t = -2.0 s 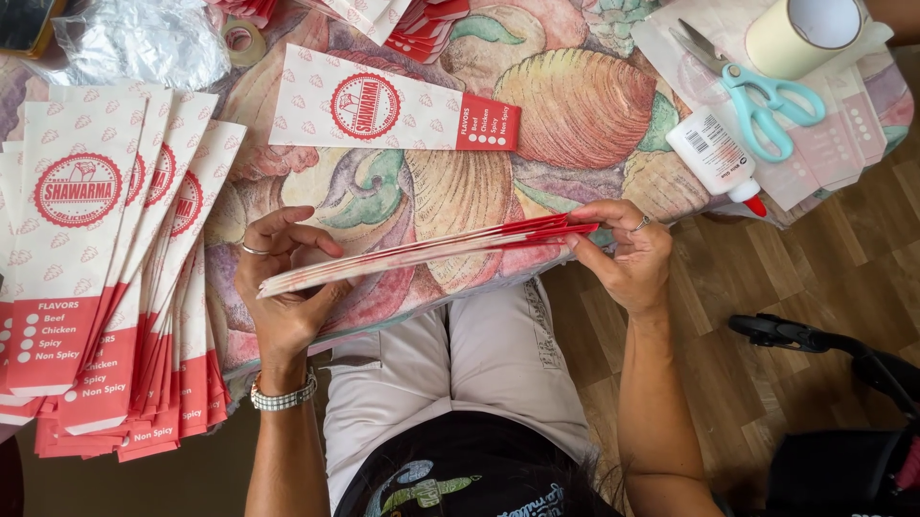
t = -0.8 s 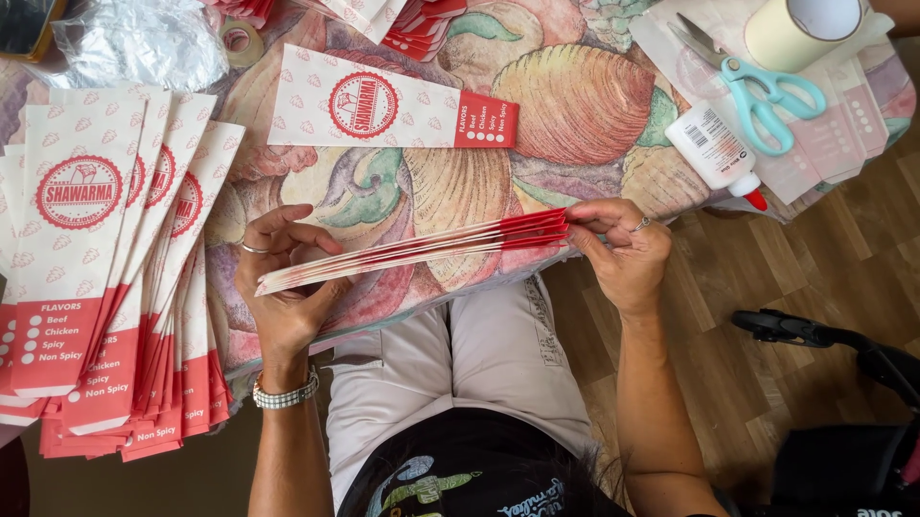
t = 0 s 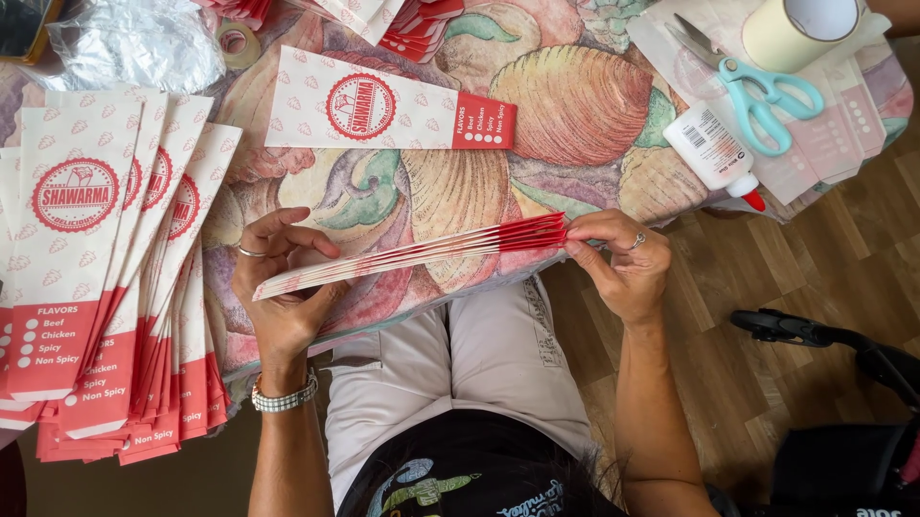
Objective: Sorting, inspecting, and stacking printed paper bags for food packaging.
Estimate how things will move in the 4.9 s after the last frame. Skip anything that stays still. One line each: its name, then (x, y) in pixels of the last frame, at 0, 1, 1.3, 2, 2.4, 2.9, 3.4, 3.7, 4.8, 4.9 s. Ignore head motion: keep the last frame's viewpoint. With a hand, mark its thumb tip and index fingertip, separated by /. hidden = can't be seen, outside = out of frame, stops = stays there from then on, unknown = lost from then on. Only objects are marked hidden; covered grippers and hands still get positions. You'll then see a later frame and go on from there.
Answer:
small stack of shawarma paper bags: (414, 254) (410, 250) (410, 250) (414, 254) (416, 250) (409, 243) (412, 242) (414, 248) (405, 270) (401, 300)
single shawarma paper bag: (387, 109) (387, 109) (387, 109) (376, 116) (406, 166) (408, 195) hidden hidden hidden hidden
left hand: (365, 271)/(305, 214) (352, 261)/(305, 215) (351, 261)/(310, 218) (340, 262)/(299, 216) (346, 261)/(308, 220) (342, 254)/(273, 194) (349, 254)/(274, 189) (353, 260)/(284, 197) (342, 286)/(297, 237) (328, 321)/(277, 261)
right hand: (563, 238)/(570, 235) (568, 230)/(551, 208) (535, 262)/(548, 212) (488, 176)/(490, 104) (526, 216)/(522, 137) (546, 211)/(546, 190) (534, 275)/(550, 192) (527, 261)/(546, 199) (539, 258)/(546, 253) (540, 269)/(544, 261)

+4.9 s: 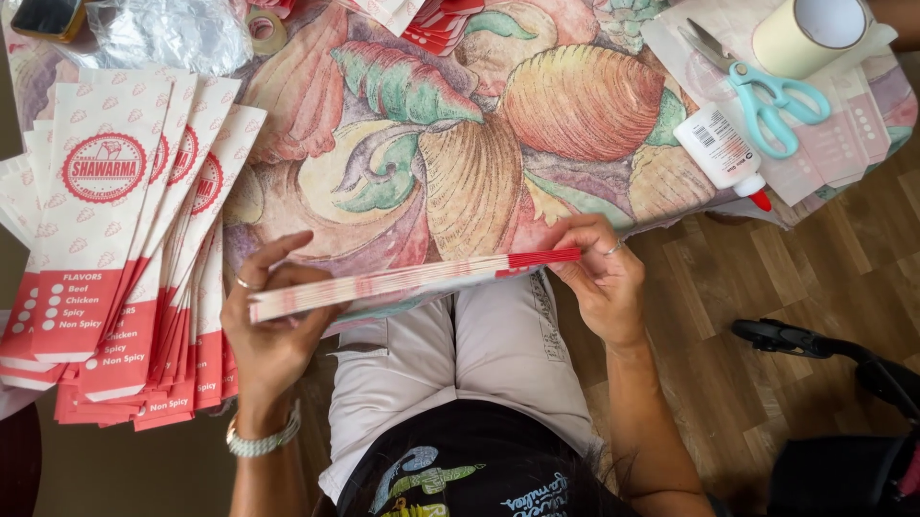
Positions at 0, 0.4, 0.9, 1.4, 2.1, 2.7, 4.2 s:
small stack of shawarma paper bags: (417, 280) (407, 361) (401, 397) (396, 410) (383, 343) (395, 261) (439, 114)
left hand: (346, 297)/(301, 235) (466, 401)/(419, 324) (418, 351)/(412, 351) (415, 381)/(416, 383) (387, 326)/(381, 322) (240, 318)/(203, 281) (136, 280)/(1, 253)
right hand: (552, 256)/(556, 248) (476, 341)/(480, 298) (431, 340)/(420, 347) (406, 385)/(411, 397) (422, 363)/(381, 297) (529, 225)/(531, 208) (543, 173)/(564, 133)

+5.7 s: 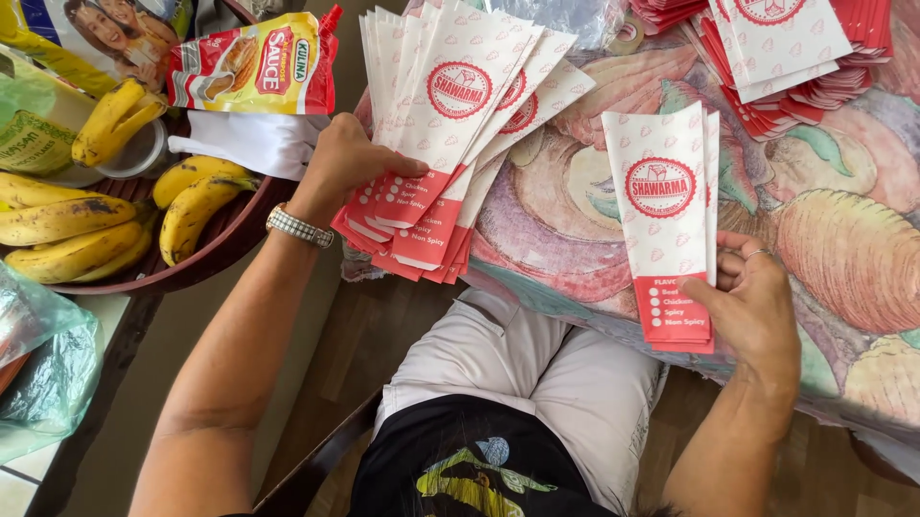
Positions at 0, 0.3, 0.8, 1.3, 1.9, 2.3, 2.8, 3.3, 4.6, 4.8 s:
small stack of shawarma paper bags: (663, 223) (661, 228) (636, 211) hidden hidden hidden hidden hidden hidden hidden
large fanned pile of shawarma paper bags: (446, 141) (452, 136) (466, 115) (425, 63) (464, 136) (470, 139) (495, 153) (495, 152) (471, 142) (471, 142)
single shawarma paper bag: hidden hidden hidden hidden hidden hidden (605, 166) (632, 177) (649, 170) (649, 170)
single shawarma paper bag: hidden hidden hidden hidden hidden hidden (530, 166) (561, 178) stops
left hand: (427, 171)/(378, 147) (438, 167)/(371, 115) (439, 146)/(414, 113) (395, 98)/(370, 34) (441, 179)/(364, 46) (495, 189)/(506, 145) (548, 239)/(540, 158) (635, 256)/(641, 219) (670, 312)/(680, 306) (669, 310)/(681, 304)
right hand: (683, 280)/(711, 243) (675, 283)/(705, 237) (629, 274)/(674, 222) (492, 151)/(467, 168) (508, 217)/(512, 185) (486, 223)/(497, 172) (580, 262)/(597, 219) (690, 301)/(692, 285) (702, 317)/(712, 313) (694, 311)/(711, 309)

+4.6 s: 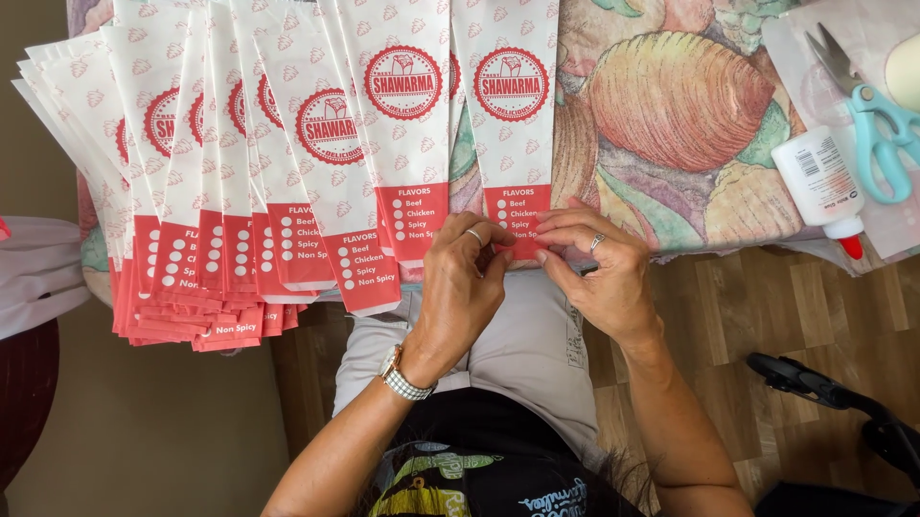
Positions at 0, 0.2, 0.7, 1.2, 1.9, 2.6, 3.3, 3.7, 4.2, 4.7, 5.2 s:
single shawarma paper bag: (512, 118) (511, 115) (540, 119) (663, 104) (666, 99) (666, 99) (731, 100) stops
single shawarma paper bag: (407, 118) (407, 118) (407, 118) (515, 118) (521, 118) (522, 116) (659, 104) stops
single shawarma paper bag: hidden hidden hidden (405, 113) (405, 113) (405, 113) (405, 113) (405, 113) (417, 114) (523, 113) (522, 117)
left hand: (507, 253)/(509, 245) (504, 252)/(509, 243) (459, 260)/(501, 235) (524, 239)/(548, 200) (529, 259)/(527, 254) (509, 247)/(527, 236) (644, 236)/(672, 205) (664, 232)/(689, 196) (440, 243)/(472, 176) (533, 267)/(528, 249) (530, 254)/(525, 253)
right hand: (532, 248)/(537, 242) (522, 247)/(534, 238) (552, 242)/(538, 225) (631, 223)/(623, 207) (547, 256)/(548, 252) (558, 245)/(558, 237) (718, 221)/(716, 203) (740, 224)/(739, 205) (716, 213)/(718, 201) (538, 264)/(542, 246) (542, 253)/(548, 252)

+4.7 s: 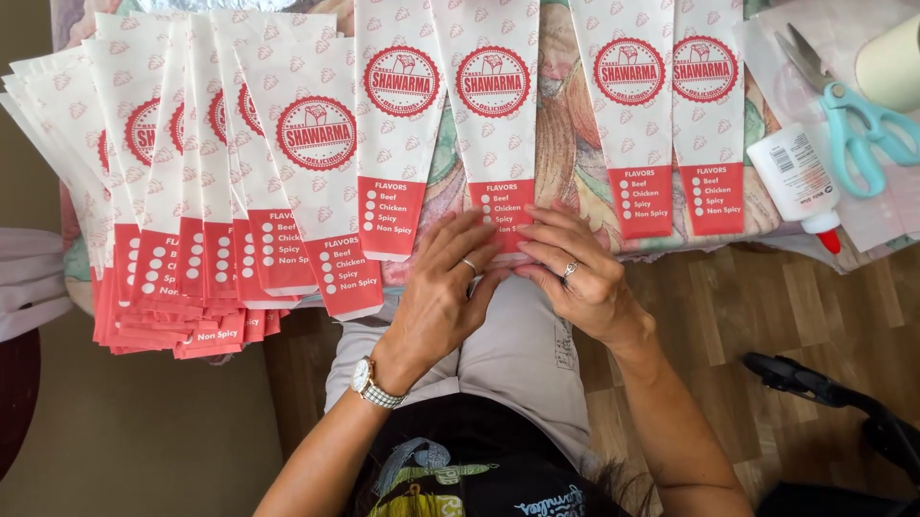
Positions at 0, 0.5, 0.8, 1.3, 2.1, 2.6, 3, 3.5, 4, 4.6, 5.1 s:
single shawarma paper bag: (496, 116) (494, 121) (495, 120) (497, 120) (585, 108) (577, 108) (578, 108) (572, 107) (572, 107) (572, 107) (582, 109)
single shawarma paper bag: (397, 116) (397, 116) (397, 116) (397, 116) (397, 116) (396, 116) (503, 132) (500, 124) (496, 121) (497, 121) (509, 117)
left hand: (510, 267)/(504, 250) (505, 255)/(500, 254) (505, 248)/(505, 230) (494, 254)/(509, 218) (575, 244)/(595, 199) (403, 231)/(429, 174) (532, 227)/(536, 190) (509, 274)/(505, 244) (506, 258)/(501, 256) (485, 255)/(494, 214) (509, 251)/(529, 200)
right hand: (515, 264)/(518, 247) (517, 253)/(524, 253) (515, 246)/(526, 242) (545, 244)/(540, 233) (638, 222)/(645, 203) (581, 228)/(580, 214) (582, 226)/(580, 212) (504, 274)/(518, 244) (519, 257)/(522, 253) (533, 243)/(529, 242) (579, 235)/(580, 219)

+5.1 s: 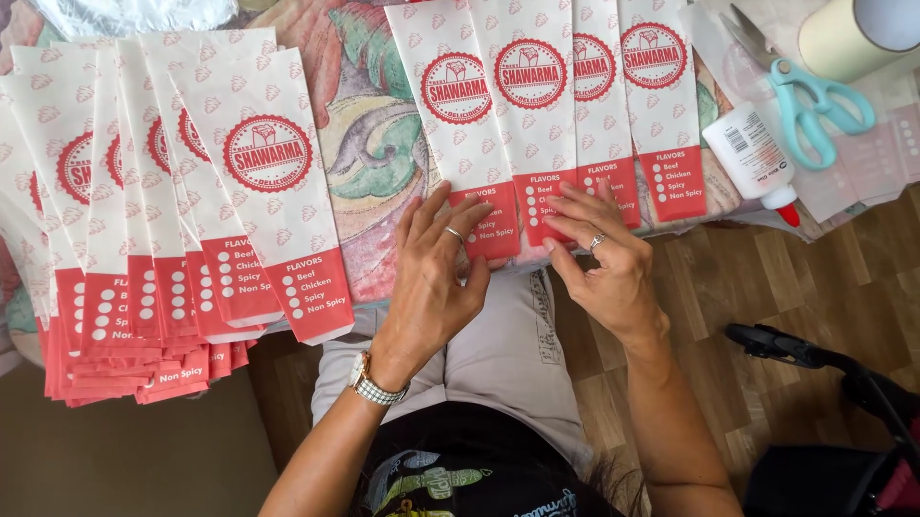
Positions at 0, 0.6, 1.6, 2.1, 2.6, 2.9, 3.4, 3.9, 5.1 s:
single shawarma paper bag: (279, 190) (279, 190) (279, 190) (416, 136) (405, 135) (404, 134) (402, 136) (395, 141) (409, 135)
single shawarma paper bag: hidden hidden (230, 167) (230, 167) (230, 167) (230, 167) (230, 167) (230, 167) (343, 143)
left hand: (478, 258)/(491, 206) (516, 253)/(528, 209) (324, 286)/(323, 222) (435, 231)/(453, 166) (442, 288)/(433, 274) (427, 276)/(425, 274) (416, 264)/(420, 260) (390, 264)/(410, 257) (369, 264)/(362, 220)
right hand: (545, 235)/(544, 220) (612, 212)/(610, 199) (511, 254)/(511, 237) (488, 257)/(485, 237) (448, 282)/(448, 266) (445, 269)/(448, 265) (444, 261)/(436, 257) (439, 261)/(428, 257) (447, 263)/(426, 248)

